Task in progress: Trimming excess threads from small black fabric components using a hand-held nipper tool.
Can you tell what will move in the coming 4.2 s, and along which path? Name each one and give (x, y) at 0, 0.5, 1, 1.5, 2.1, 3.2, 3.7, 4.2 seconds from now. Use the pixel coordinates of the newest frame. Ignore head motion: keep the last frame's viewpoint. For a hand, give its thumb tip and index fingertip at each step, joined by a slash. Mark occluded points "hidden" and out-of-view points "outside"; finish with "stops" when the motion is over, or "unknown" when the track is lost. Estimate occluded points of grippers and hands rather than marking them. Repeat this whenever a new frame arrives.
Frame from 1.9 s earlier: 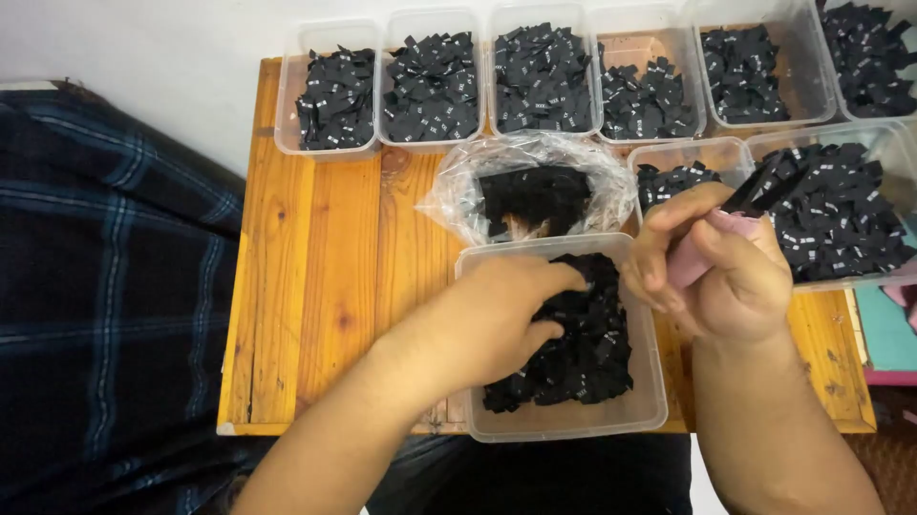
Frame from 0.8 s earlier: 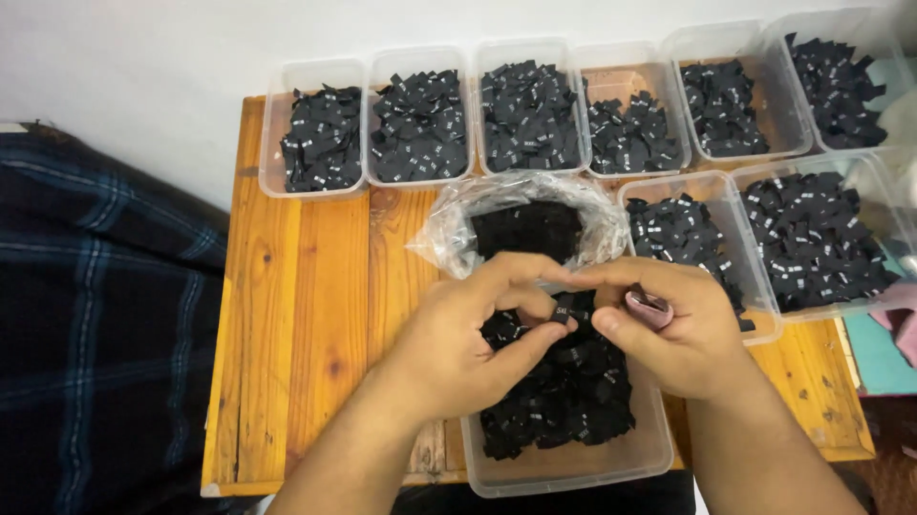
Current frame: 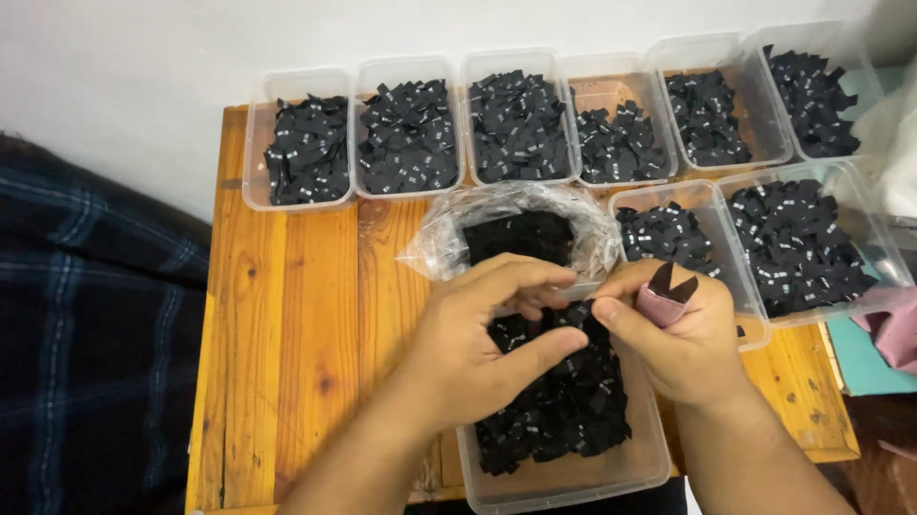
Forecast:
pink-handled thread nipper: (662, 300) (668, 303) (626, 301) (638, 309) (638, 308) (672, 260) (610, 314) (606, 335)
small black fabric label: (585, 306) (561, 304) (557, 310) (542, 299) (581, 284) hidden hidden hidden
left hand: (583, 335)/(578, 280) (556, 314)/(561, 301) (551, 317)/(557, 307) (543, 307)/(549, 297) (559, 333)/(566, 291) (529, 317)/(528, 290) (525, 302)/(523, 285) (532, 302)/(531, 293)
right hand: (601, 302)/(601, 308) (625, 304)/(610, 275) (626, 318)/(590, 286) (593, 302)/(590, 278) (588, 303)/(599, 294) (627, 256)/(600, 245) (553, 314)/(559, 313) (542, 300)/(543, 299)

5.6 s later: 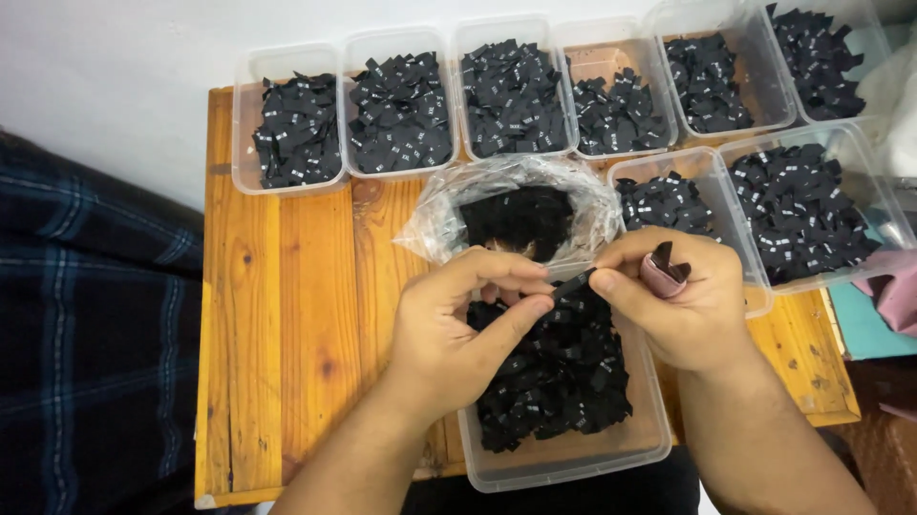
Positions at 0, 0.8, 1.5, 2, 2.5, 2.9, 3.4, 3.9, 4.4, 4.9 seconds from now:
pink-handled thread nipper: (662, 273) (632, 293) (635, 293) (629, 292) (590, 293) (584, 298) stops
small black fabric label: (572, 286) (560, 296) (567, 314) (562, 299) (523, 287) (527, 292) (529, 295) stops
left hand: (545, 300)/(544, 275) (550, 300)/(552, 294) (552, 316)/(557, 316) (551, 308)/(552, 300) (513, 284)/(517, 290) (516, 291)/(520, 296) (520, 291)/(524, 296) (525, 293)/(534, 300) stops
right hand: (597, 273)/(601, 271) (571, 298)/(575, 296) (581, 309)/(581, 308) (572, 302)/(577, 301) (575, 311)/(558, 281) (564, 320)/(555, 280) (558, 337)/(548, 284) (556, 321)/(556, 294) (548, 318)/(549, 299) (556, 315)/(556, 295)

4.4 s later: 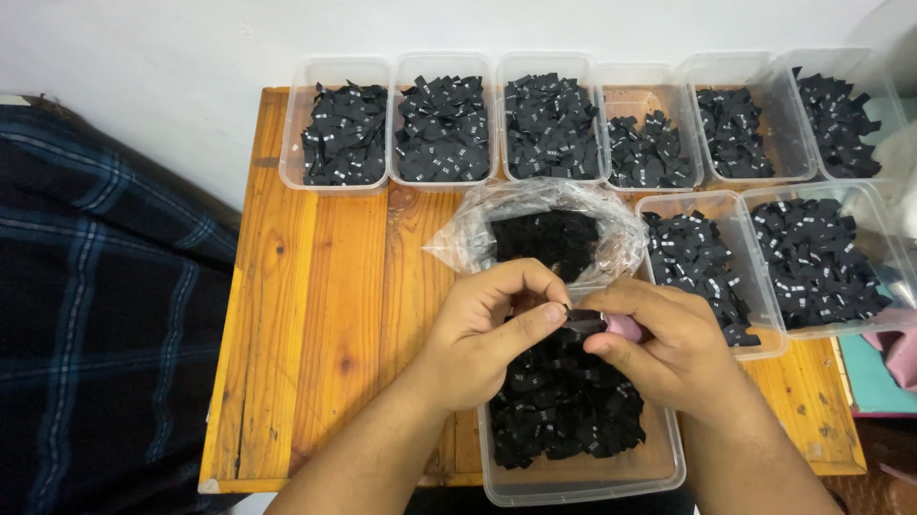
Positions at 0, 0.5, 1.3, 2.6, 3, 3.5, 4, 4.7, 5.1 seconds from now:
pink-handled thread nipper: (613, 325) (614, 324) (617, 325) (636, 327) (647, 329) (652, 325) (650, 323) (638, 317) (635, 316)
small black fabric label: (567, 310) (567, 311) (568, 311) (591, 320) (592, 312) (595, 312) (590, 309) stops
left hand: (568, 305)/(573, 310) (569, 307)/(577, 310) (567, 304)/(575, 307) (584, 320)/(587, 314) (588, 312)/(588, 304) (588, 315)/(590, 304) (587, 315)/(586, 313) (578, 316)/(577, 320) (579, 317)/(580, 324)
right hand: (579, 333)/(580, 316) (586, 332)/(586, 313) (588, 330)/(587, 312) (579, 325)/(589, 309) (590, 314)/(600, 313) (598, 310)/(605, 310) (595, 311)/(600, 309) (586, 309)/(594, 302) (586, 310)/(592, 304)

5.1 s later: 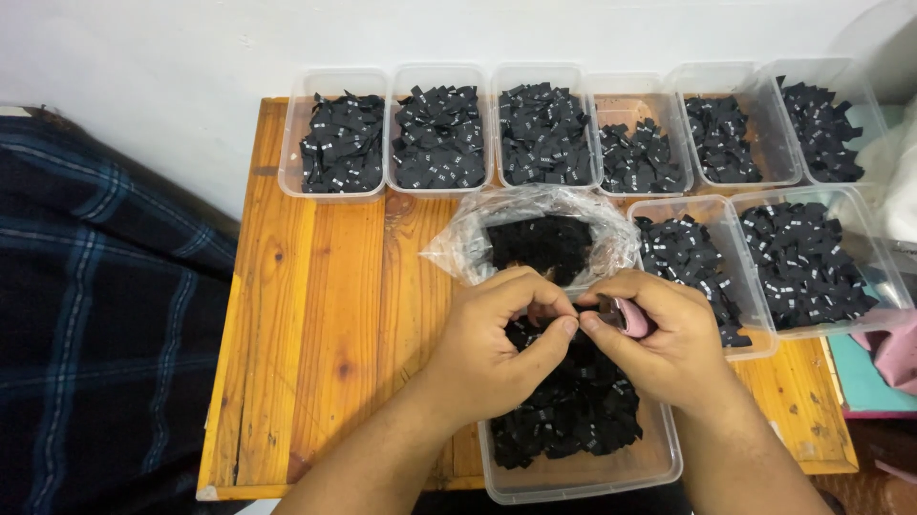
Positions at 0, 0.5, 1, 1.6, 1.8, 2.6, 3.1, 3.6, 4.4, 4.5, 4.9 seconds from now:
pink-handled thread nipper: (626, 316) (624, 316) (623, 318) (621, 304) (613, 299) (609, 309) (606, 307) stops
small black fabric label: (577, 310) (578, 314) (577, 314) (563, 296) (559, 296) (553, 283) (550, 279) (552, 282) (556, 288) stops
left hand: (572, 317)/(573, 324) (574, 316)/(576, 319) (573, 315)/(575, 318) (556, 297)/(561, 301) (555, 295)/(562, 295) (550, 287)/(547, 274) (540, 286)/(544, 278) (558, 286)/(553, 273) (562, 297)/(557, 288) stops
right hand: (579, 311)/(585, 305) (579, 312)/(585, 307) (576, 314)/(584, 304) (590, 310)/(587, 286) (586, 299)/(583, 281) (580, 310)/(578, 286) (583, 316)/(572, 282) (582, 303)/(563, 280) (579, 301)/(555, 282) stops

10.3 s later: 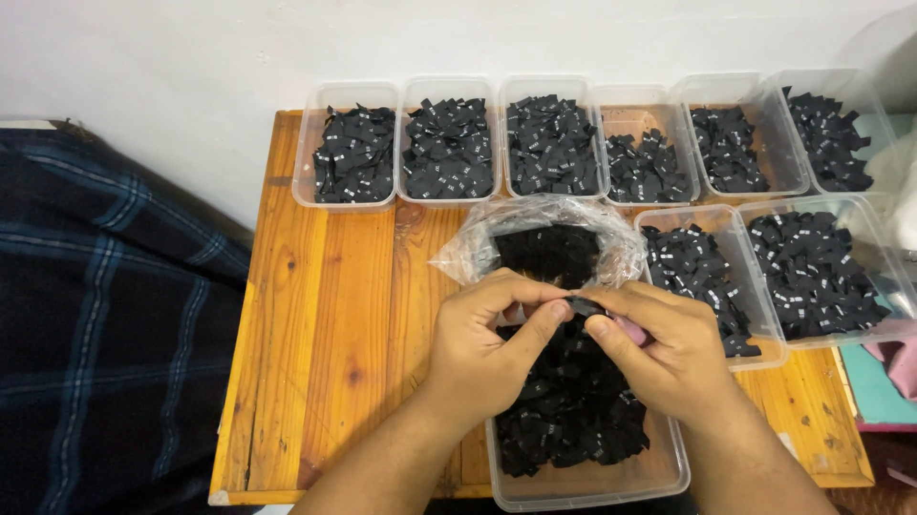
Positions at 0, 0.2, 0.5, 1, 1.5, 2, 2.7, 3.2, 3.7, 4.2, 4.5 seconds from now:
left hand: (568, 305)/(569, 299) (571, 305)/(572, 301) (570, 306)/(572, 301) (567, 304)/(569, 300) (571, 306)/(571, 305) (571, 306)/(571, 304) (571, 308)/(572, 304) (570, 309)/(573, 307) (571, 310)/(575, 308) (571, 311)/(574, 309) (571, 321)/(581, 323)

